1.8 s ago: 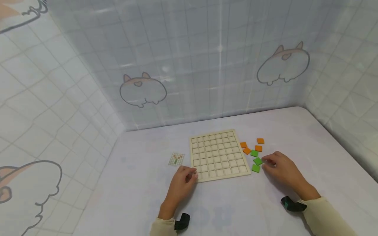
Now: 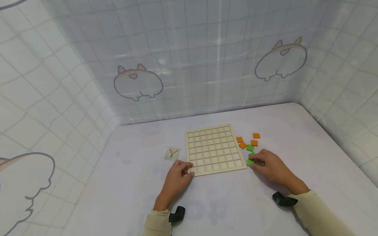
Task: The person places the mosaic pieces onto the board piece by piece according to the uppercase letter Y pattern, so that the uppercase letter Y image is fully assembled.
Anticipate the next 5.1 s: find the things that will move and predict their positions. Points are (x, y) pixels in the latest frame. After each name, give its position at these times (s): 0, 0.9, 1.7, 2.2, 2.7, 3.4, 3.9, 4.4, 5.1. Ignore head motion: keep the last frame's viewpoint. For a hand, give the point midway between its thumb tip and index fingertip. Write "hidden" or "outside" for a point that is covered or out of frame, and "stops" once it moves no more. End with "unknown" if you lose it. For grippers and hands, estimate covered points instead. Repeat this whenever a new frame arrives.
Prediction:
green square mosaic tile: (250, 163) (249, 158) (231, 156) (224, 155) (218, 156) (217, 159) stops
right hand: (246, 164) (245, 158) (228, 156) (220, 156) (214, 158) (212, 160) stops

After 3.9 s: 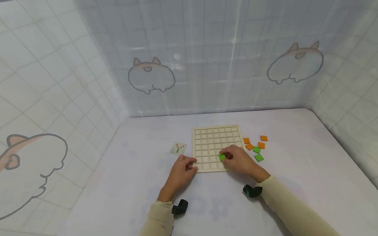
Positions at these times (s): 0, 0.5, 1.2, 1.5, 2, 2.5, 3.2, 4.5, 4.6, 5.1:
right hand: (217, 159) (218, 158) (217, 159) (217, 159) (217, 159) (217, 159) (217, 158) (223, 155) (228, 155) (256, 150)

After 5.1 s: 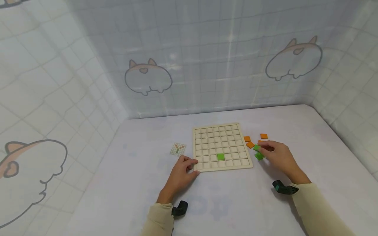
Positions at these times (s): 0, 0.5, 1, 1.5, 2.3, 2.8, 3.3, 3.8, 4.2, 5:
green square mosaic tile: (259, 156) (259, 156) (259, 156) (258, 157) (258, 157) (258, 156) (255, 149) (255, 148) (248, 149) (232, 150)
right hand: (255, 149) (256, 153) (254, 155) (254, 157) (253, 158) (253, 156) (253, 149) (252, 146) (243, 149) (227, 150)

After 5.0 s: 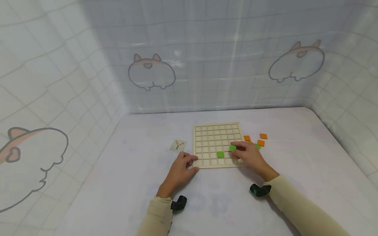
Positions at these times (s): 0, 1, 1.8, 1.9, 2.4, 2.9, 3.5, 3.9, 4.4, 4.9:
green square mosaic tile: (232, 148) (223, 146) (220, 148) stops
right hand: (227, 148) (218, 147) (216, 148) (216, 148) (218, 148) (217, 149) (217, 149) (217, 148) (232, 143) (254, 144)

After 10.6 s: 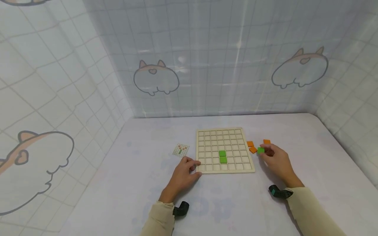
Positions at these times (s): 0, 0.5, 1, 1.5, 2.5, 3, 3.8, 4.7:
green square mosaic tile: (260, 151) (260, 150) (252, 147) (242, 147) (226, 143) (225, 145) (224, 146) (222, 147)
right hand: (257, 150) (258, 149) (249, 147) (238, 146) (223, 142) (220, 145) stops

